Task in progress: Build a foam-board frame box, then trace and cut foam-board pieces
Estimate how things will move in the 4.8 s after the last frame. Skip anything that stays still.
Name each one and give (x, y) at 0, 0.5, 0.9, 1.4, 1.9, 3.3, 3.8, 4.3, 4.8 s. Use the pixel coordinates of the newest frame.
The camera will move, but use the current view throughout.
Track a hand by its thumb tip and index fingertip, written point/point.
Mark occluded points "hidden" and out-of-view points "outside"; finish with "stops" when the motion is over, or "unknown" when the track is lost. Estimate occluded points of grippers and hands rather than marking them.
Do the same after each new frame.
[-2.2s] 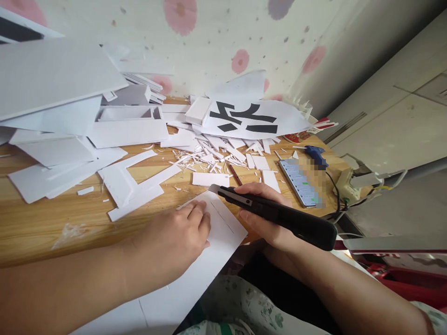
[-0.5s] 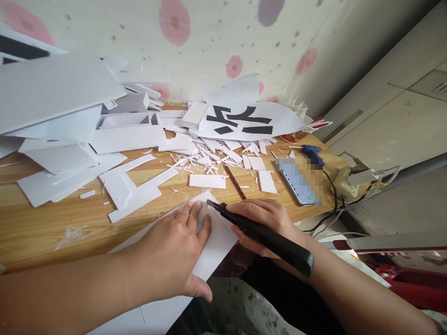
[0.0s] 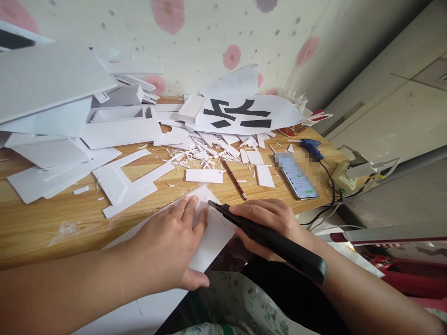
black utility knife: (271, 241) (286, 258) (310, 280) (331, 299) (328, 240) (249, 213) (247, 219) (247, 226) (263, 235)
white foam-board sheet with pencil lines: (166, 277) (165, 277) (161, 278) (160, 284) (156, 273) (160, 278) stops
left hand: (207, 279)/(204, 211) (205, 278)/(202, 212) (200, 273)/(204, 212) (200, 274)/(206, 212) (196, 224)/(188, 200) (201, 234)/(197, 213) (200, 258)/(198, 211) stops
right hand: (241, 229)/(230, 215) (251, 239)/(241, 225) (268, 255)/(257, 240) (279, 269)/(268, 256) (283, 247)/(290, 250) (220, 211)/(216, 201) (221, 216)/(215, 204) (223, 221)/(217, 209) (235, 228)/(227, 216)

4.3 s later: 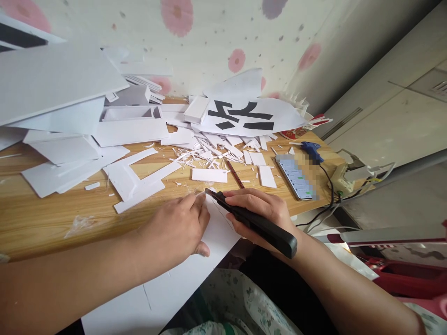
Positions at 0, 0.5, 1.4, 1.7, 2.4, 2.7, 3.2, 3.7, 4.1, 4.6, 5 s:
black utility knife: (254, 222) (269, 231) (231, 238) (232, 235) (233, 214) (245, 201) (249, 210) (250, 223) (363, 224) (438, 318) hidden
white foam-board sheet with pencil lines: (168, 274) (168, 273) (160, 270) (160, 277) (183, 285) (192, 313) (200, 329) outside (159, 225) (174, 216) (169, 229)
left hand: (206, 253)/(202, 207) (206, 251)/(203, 207) (204, 225)/(205, 196) (202, 210)/(200, 192) (194, 227)/(176, 218) (179, 242)/(159, 229) (153, 262)/(134, 228) (190, 226)/(177, 227) (128, 132)/(110, 137) (182, 122)/(174, 116) (186, 127)/(182, 127)
right hand: (231, 217)/(226, 206) (242, 224)/(235, 213) (234, 247)/(223, 220) (234, 247)/(222, 217) (238, 229)/(237, 226) (244, 215)/(246, 215) (231, 239)/(232, 223) (226, 263)/(232, 239) (322, 230)/(304, 224) (346, 255)/(426, 271) unknown

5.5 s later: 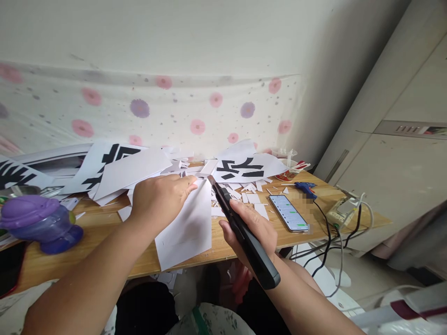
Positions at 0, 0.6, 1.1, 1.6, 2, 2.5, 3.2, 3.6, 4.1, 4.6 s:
black utility knife: (244, 234) (230, 239) (222, 241) (225, 250) (261, 227) (253, 247) (230, 231) (226, 229) (224, 234) (224, 241)
white foam-board sheet with pencil lines: (184, 223) (184, 223) (184, 223) (184, 224) (180, 224) (201, 278) (204, 279) (205, 275) (207, 276) (207, 280)
left hand: (192, 184)/(189, 186) (191, 184)/(189, 182) (193, 182)/(190, 181) (191, 181)/(187, 178) (187, 189)/(181, 181) (198, 216)/(189, 228) (199, 224)/(203, 227) stops
right hand: (222, 221)/(229, 200) (215, 228)/(224, 208) (210, 233)/(220, 215) (215, 239)/(216, 225) (243, 222)/(252, 205) (232, 238)/(229, 224) (216, 229)/(212, 218) (214, 228)/(210, 217) (213, 230)/(209, 220) (214, 237)/(209, 225)

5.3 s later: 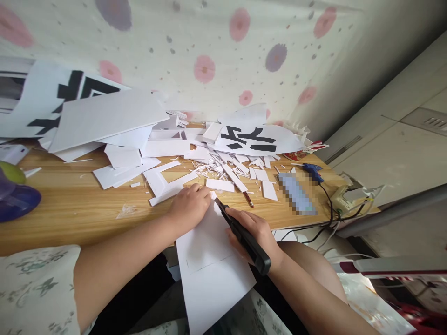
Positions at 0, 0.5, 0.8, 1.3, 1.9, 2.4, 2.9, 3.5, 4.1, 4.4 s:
black utility knife: (244, 237) (248, 249) (252, 256) (262, 279) (274, 310) outside outside outside (274, 309) (277, 313)
white foam-board sheet with pencil lines: (212, 257) (211, 256) (211, 256) (210, 254) (208, 253) (207, 252) (206, 250) (207, 251) (205, 261) (208, 279)
left hand: (205, 200)/(207, 201) (204, 199)/(210, 195) (204, 199)/(209, 197) (205, 199)/(208, 196) (204, 198)/(208, 198) (204, 199)/(208, 197) (207, 199)/(209, 196) (201, 198)/(208, 193) (206, 194)/(197, 201) (205, 201)/(195, 209)
right hand: (231, 229)/(225, 214) (236, 241)/(228, 224) (238, 247)/(230, 228) (246, 265)/(236, 244) (256, 291)/(245, 265) (271, 324)/(254, 294) outside/(266, 329) outside/(308, 313) (256, 283)/(255, 266) unknown

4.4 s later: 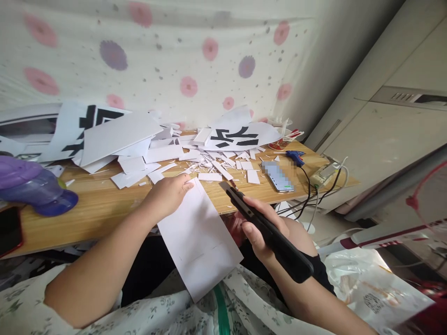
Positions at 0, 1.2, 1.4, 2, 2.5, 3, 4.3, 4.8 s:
black utility knife: (242, 246) (233, 239) (231, 241) (228, 256) (230, 269) (242, 292) (263, 187) (243, 177)
white foam-board sheet with pencil lines: (198, 236) (198, 251) (198, 253) (194, 255) (192, 254) (189, 249) (193, 209) (177, 220)
left hand: (191, 183)/(186, 191) (192, 192)/(191, 195) (193, 193)/(191, 199) (192, 197)/(187, 204) (189, 197)/(184, 204) (184, 195)/(180, 201) (160, 202)/(152, 202) (155, 189)/(144, 182)

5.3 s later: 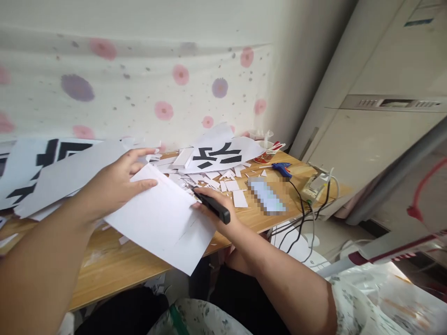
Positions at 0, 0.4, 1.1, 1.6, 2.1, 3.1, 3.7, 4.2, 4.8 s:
black utility knife: (212, 205) (223, 196) (224, 230) (220, 229) (203, 223) (201, 243) (209, 266) (222, 302) outside
white foam-board sheet with pencil lines: (162, 219) (176, 197) (163, 218) (167, 226) (174, 248) (180, 256) (178, 254) stops
left hand: (156, 177)/(150, 150) (158, 205)/(158, 197) (163, 226)/(160, 210) (162, 232)/(161, 216) (162, 242)/(144, 221) (168, 222)/(181, 209) stops
right hand: (192, 206)/(192, 193) (205, 192)/(208, 181) (202, 221)/(202, 202) (202, 220)/(197, 204) (189, 224)/(187, 216) (192, 242)/(184, 231) (200, 262)/(188, 248) (212, 288)/(196, 273) (232, 322)/(214, 301)

